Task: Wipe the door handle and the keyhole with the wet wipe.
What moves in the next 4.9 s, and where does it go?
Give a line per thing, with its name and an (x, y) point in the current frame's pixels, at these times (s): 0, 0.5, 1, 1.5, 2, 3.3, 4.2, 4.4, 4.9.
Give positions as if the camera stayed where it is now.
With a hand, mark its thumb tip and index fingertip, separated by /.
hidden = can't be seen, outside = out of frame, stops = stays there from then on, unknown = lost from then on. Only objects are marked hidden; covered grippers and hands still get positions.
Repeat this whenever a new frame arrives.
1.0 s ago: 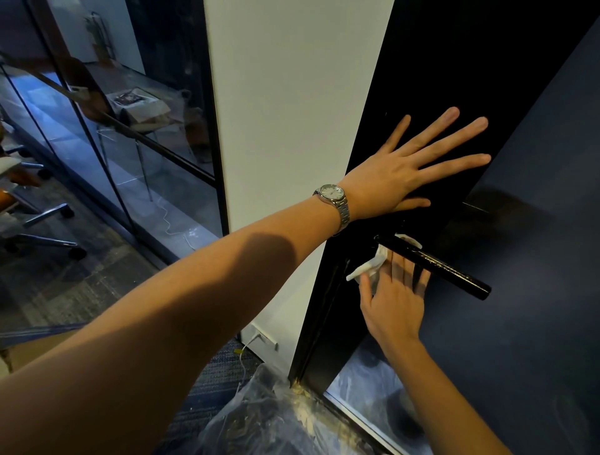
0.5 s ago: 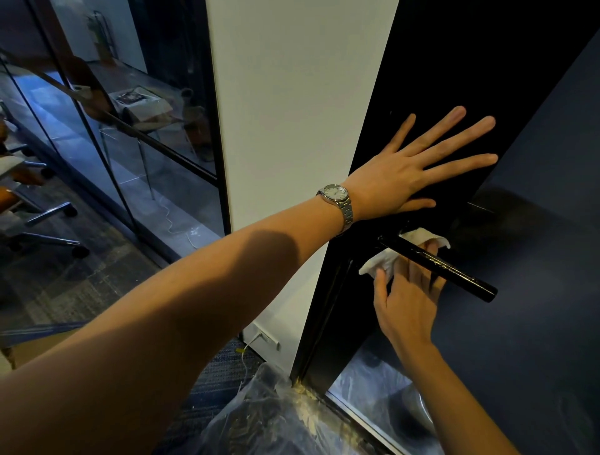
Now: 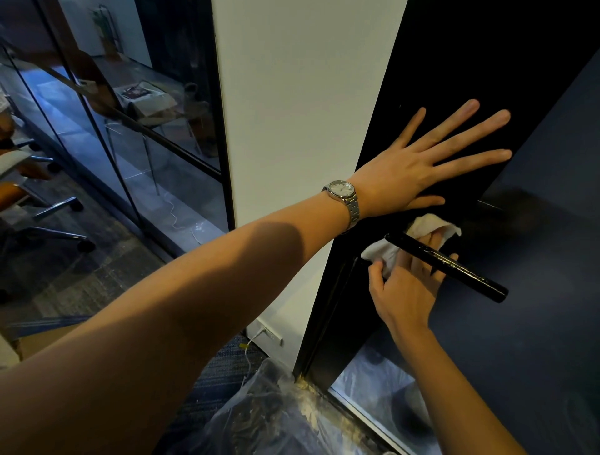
white wet wipe: (409, 238) (412, 243) (422, 237) (425, 227) (390, 269) (429, 233) (398, 257) (397, 256) (393, 282)
left hand: (435, 193)/(483, 142) (437, 194)/(485, 141) (438, 186)/(485, 143) (441, 184)/(490, 145) (426, 181)/(458, 169) (425, 216)/(438, 217) (391, 260)/(396, 250) (388, 265)/(390, 242) (394, 275)/(391, 273)
right hand: (384, 259)/(403, 243) (385, 263)/(405, 245) (399, 267)/(406, 250) (396, 256)/(408, 228) (400, 261)/(391, 277) (426, 252)/(437, 242) stops

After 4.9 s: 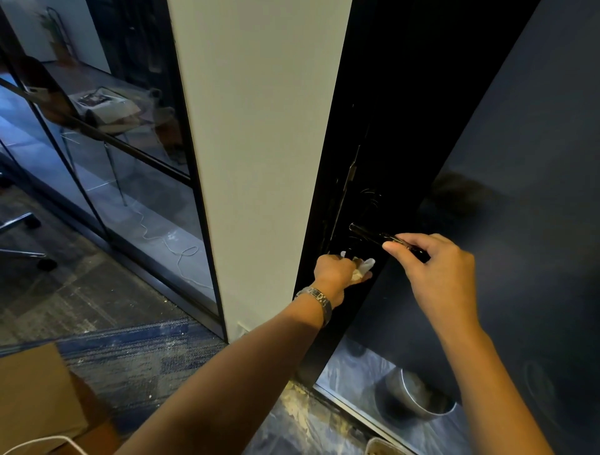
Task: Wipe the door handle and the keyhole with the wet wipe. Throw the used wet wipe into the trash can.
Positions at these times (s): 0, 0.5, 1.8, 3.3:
white wet wipe: (361, 269) (362, 247) (362, 275) outside
left hand: (363, 263)/(360, 262) (356, 260)/(364, 248) (371, 260)/(365, 258) (448, 448)/(438, 445)
right hand: (387, 240)/(396, 230) (385, 239)/(396, 230) (464, 264)/(449, 263) outside

